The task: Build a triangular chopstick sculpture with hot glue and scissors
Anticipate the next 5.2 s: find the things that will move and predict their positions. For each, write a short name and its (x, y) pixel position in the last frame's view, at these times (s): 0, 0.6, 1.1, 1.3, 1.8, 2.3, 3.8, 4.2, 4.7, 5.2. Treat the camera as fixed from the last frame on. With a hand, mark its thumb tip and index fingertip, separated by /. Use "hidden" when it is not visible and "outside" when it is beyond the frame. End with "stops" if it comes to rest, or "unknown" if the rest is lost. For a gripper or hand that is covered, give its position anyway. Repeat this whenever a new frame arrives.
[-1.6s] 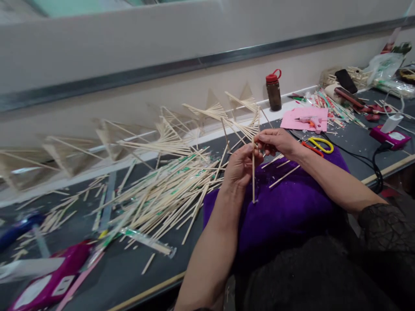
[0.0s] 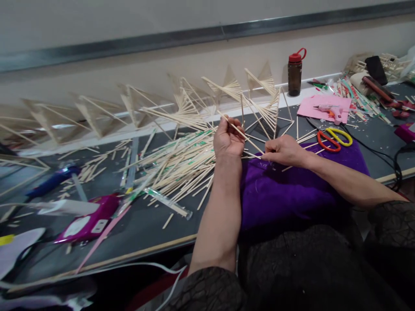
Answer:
single wooden chopstick: (243, 135) (242, 135) (248, 137) (246, 136) (247, 139) (249, 142) (254, 147) (243, 144) (249, 142) (253, 142)
red and yellow handled scissors: (324, 134) (324, 134) (324, 134) (324, 134) hidden hidden (339, 117) (279, 116) (279, 137) (278, 139)
left hand: (227, 111)/(227, 118) (225, 113)/(225, 119) (229, 118)/(233, 115) (229, 118)/(232, 114) (219, 120)/(222, 115) (239, 113)/(242, 113) (261, 126)/(258, 128) (247, 118)/(244, 125) (255, 129)/(253, 131) (260, 131)/(256, 136)
right hand: (262, 157)/(271, 159) (262, 155)/(266, 150) (262, 158)/(268, 156) (264, 159)/(267, 158) (264, 162)/(264, 160) (274, 144)/(272, 142) (349, 139)/(342, 114) (280, 139)/(273, 104) (285, 159)/(276, 135) (282, 161)/(274, 139)

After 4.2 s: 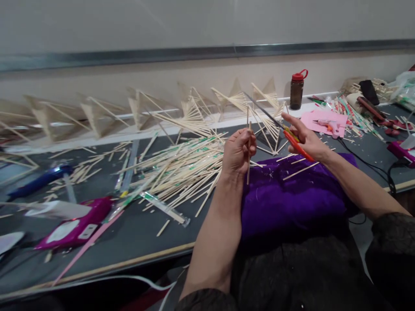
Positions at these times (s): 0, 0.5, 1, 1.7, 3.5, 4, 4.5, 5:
single wooden chopstick: (249, 153) (254, 152) (258, 152) (263, 150) hidden (273, 138) (271, 143) (272, 144)
red and yellow handled scissors: (284, 130) (282, 148) (280, 151) (282, 152) (280, 148) (279, 148) (282, 149) (284, 151)
left hand: (254, 130)/(251, 136) (261, 139)/(259, 141) (265, 142)/(261, 147) (270, 145)/(264, 148) unknown
right hand: (284, 151)/(278, 118) (287, 170)/(279, 146) (284, 171)/(277, 150) (286, 163)/(275, 150) (279, 157)/(274, 144) (281, 156)/(275, 144) (281, 162)/(277, 146) (281, 163)/(276, 145)

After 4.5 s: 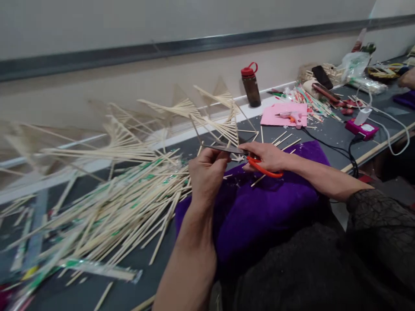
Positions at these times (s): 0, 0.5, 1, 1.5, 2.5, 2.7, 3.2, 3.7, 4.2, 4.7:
left hand: (228, 152)/(228, 156) (232, 150)/(231, 161) (231, 151)/(232, 160) (231, 151)/(229, 158) (232, 153)/(232, 164) (232, 153)/(232, 160) (231, 151)/(227, 155) stops

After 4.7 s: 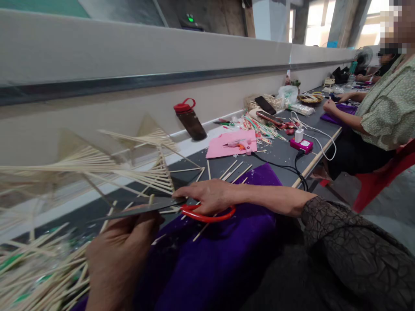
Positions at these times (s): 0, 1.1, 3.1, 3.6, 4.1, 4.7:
single wooden chopstick: (150, 203) (148, 202) hidden (152, 207) (153, 210) (151, 213)
right hand: (182, 215)/(172, 203) (177, 220)/(170, 204) (184, 217)/(171, 204) (188, 216)/(174, 204) (189, 226)/(174, 204) (187, 228)/(175, 210)

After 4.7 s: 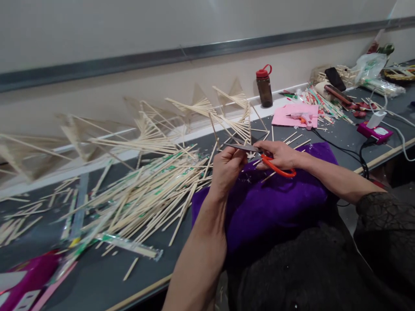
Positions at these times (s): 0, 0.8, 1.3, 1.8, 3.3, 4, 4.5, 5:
single wooden chopstick: (243, 147) (243, 146) (246, 147) (243, 147) (239, 147) (236, 144) (239, 139) (237, 143)
red and yellow handled scissors: (261, 151) (258, 151) (260, 151) (260, 151) (253, 152) (248, 149) (253, 146) (256, 147)
left hand: (249, 146)/(245, 159) (246, 150)/(244, 152) (249, 150)/(249, 154) (248, 149)/(246, 159) (253, 151)/(249, 150) (249, 150)/(246, 152) (242, 152)/(240, 149) (241, 148)/(241, 154)
right hand: (258, 168)/(252, 153) (259, 164)/(252, 151) (257, 169)/(251, 150) (262, 162)/(253, 153) (258, 171)/(247, 139) (255, 168)/(252, 149) (254, 164)/(256, 150) (257, 167)/(257, 151)

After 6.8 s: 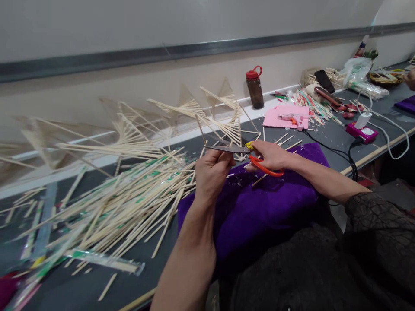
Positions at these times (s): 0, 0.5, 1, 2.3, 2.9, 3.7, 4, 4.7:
single wooden chopstick: (230, 147) (231, 149) (230, 149) (226, 172) (229, 151) stops

